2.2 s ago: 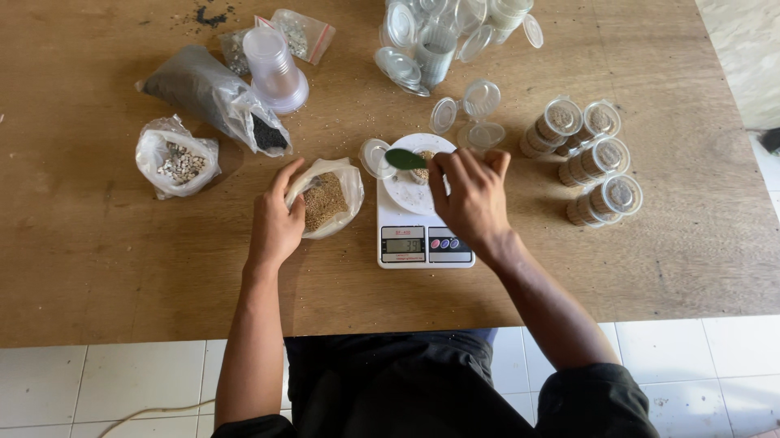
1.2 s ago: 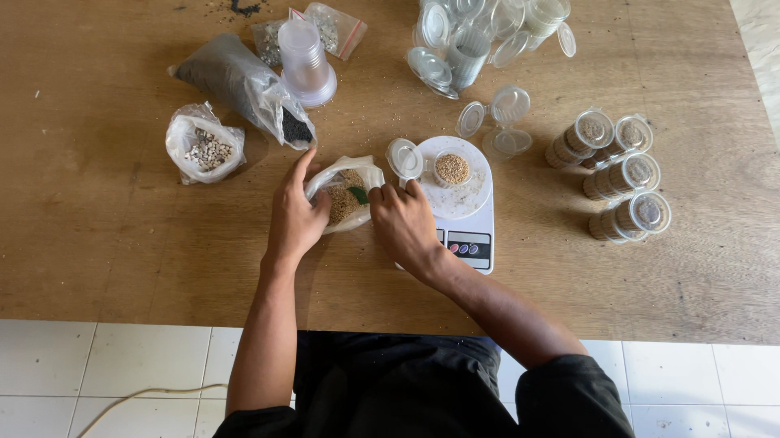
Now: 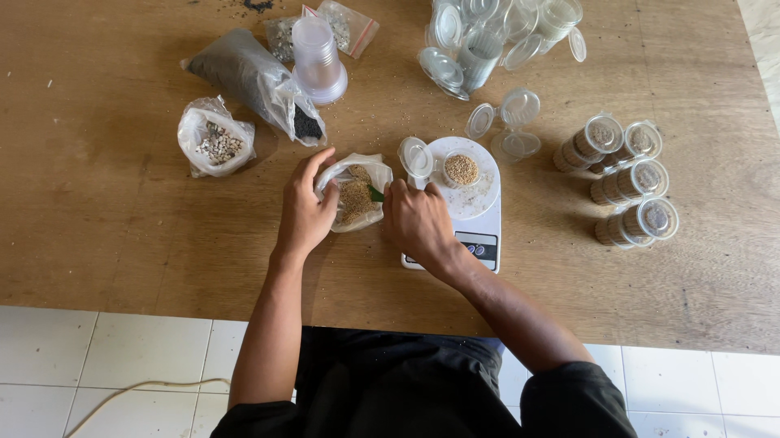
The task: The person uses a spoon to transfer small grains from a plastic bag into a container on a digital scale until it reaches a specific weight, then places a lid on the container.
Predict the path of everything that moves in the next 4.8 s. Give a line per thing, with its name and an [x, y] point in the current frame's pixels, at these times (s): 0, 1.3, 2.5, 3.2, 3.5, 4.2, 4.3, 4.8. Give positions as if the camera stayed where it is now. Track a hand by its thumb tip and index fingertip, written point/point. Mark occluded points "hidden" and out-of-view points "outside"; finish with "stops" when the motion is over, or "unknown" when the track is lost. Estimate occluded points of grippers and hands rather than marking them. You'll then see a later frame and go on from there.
green plastic spoon: [377, 195] [380, 190] [482, 156] [477, 170] [478, 167] [481, 153] [481, 152] [486, 150]
right hand: [387, 193]/[394, 203] [394, 185]/[399, 194] [503, 156]/[507, 171] [490, 166]/[497, 178] [489, 162]/[498, 171] [495, 156]/[505, 163] stops

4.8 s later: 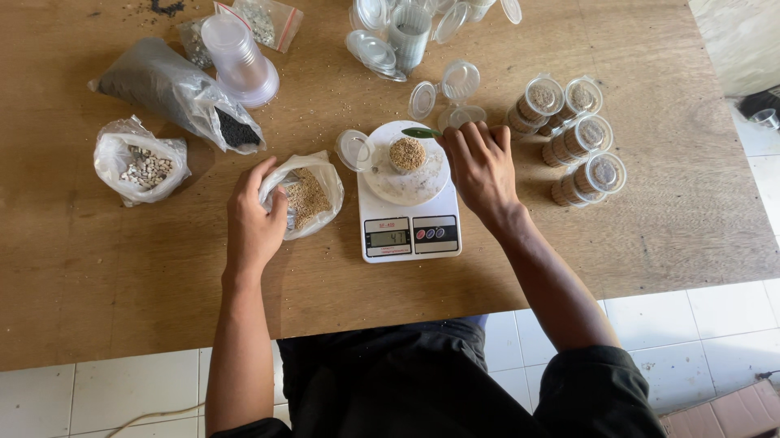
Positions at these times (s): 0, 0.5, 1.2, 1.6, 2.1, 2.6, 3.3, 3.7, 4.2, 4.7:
green plastic spoon: [424, 133] [417, 137] [312, 199] [304, 197] [308, 199] [345, 171] [427, 146] [423, 149] [428, 141] [430, 135]
left hand: [277, 189]/[273, 155] [284, 190]/[274, 155] [269, 203]/[277, 157] [268, 203]/[269, 155] [267, 199]/[264, 153] [267, 197]/[264, 152] [271, 196]/[267, 153] [270, 195]/[267, 152] [269, 198]/[266, 151] [268, 202]/[268, 155]
right hand: [438, 135]/[449, 143] [435, 137]/[441, 147] [337, 195]/[336, 204] [328, 198]/[330, 206] [323, 196]/[336, 207] [368, 169]/[376, 185] [448, 144]/[452, 160] [440, 146]/[449, 153] [445, 142]/[457, 148] [451, 139]/[461, 144]

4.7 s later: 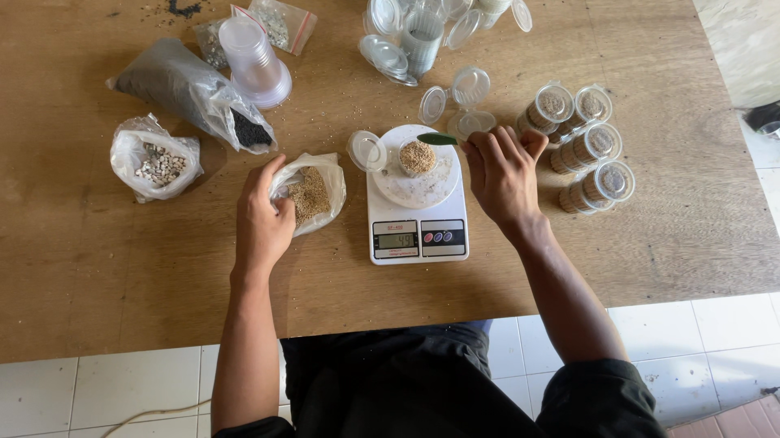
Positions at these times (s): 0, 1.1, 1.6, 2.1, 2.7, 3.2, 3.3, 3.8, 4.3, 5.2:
green plastic spoon: [441, 139] [324, 195] [326, 193] [330, 193] [378, 166] [431, 149] [434, 147] [440, 141] [430, 149] [439, 143]
right hand: [461, 143]/[472, 148] [346, 205]/[348, 209] [336, 198]/[352, 207] [344, 196]/[354, 204] [397, 169]/[397, 175] [450, 153]/[453, 162] [455, 150]/[455, 164] [461, 146]/[461, 157] [447, 152]/[452, 158] [460, 146]/[461, 155]

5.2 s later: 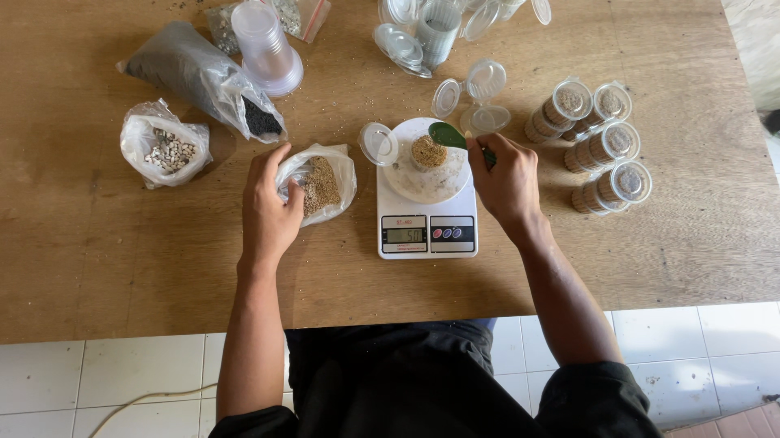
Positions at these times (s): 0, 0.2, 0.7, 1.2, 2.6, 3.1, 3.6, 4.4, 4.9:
green plastic spoon: [451, 136] [443, 136] [330, 189] [312, 192] [321, 194] stops
left hand: [290, 184]/[287, 141] [291, 184]/[287, 141] [285, 194]/[294, 147] [285, 193]/[288, 145] [397, 216]/[411, 190] [423, 195]/[419, 174] [446, 189]/[423, 141] [458, 183]/[427, 122] [452, 185]/[419, 109]
right hand: [474, 140]/[474, 149] [466, 141]/[465, 151] [350, 195]/[358, 200] [334, 192]/[331, 198] [451, 131]/[447, 117] [446, 137]/[441, 123] [457, 143]/[454, 125] [459, 139]/[453, 123] [461, 143]/[462, 104]

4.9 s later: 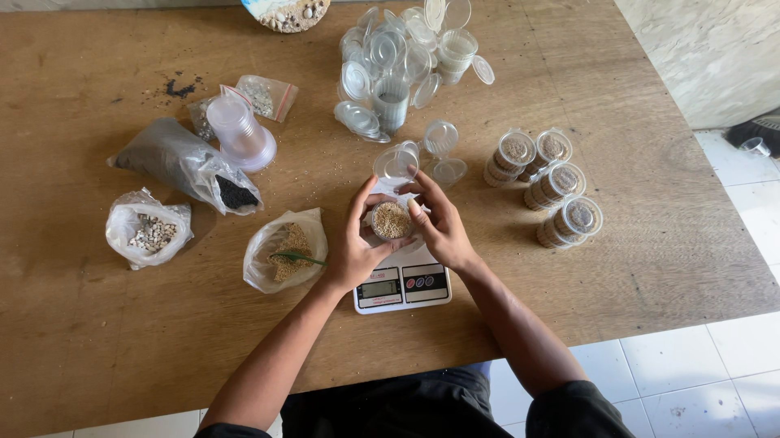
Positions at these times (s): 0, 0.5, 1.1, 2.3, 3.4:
left hand: [412, 239]/[372, 175] [410, 243]/[386, 190] [381, 208]/[392, 187] [404, 239]/[397, 189] [401, 236]/[391, 181]
right hand: [413, 201]/[411, 167] [415, 213]/[402, 208] [402, 218]/[400, 197] [414, 203]/[405, 202] [415, 206]/[404, 201]

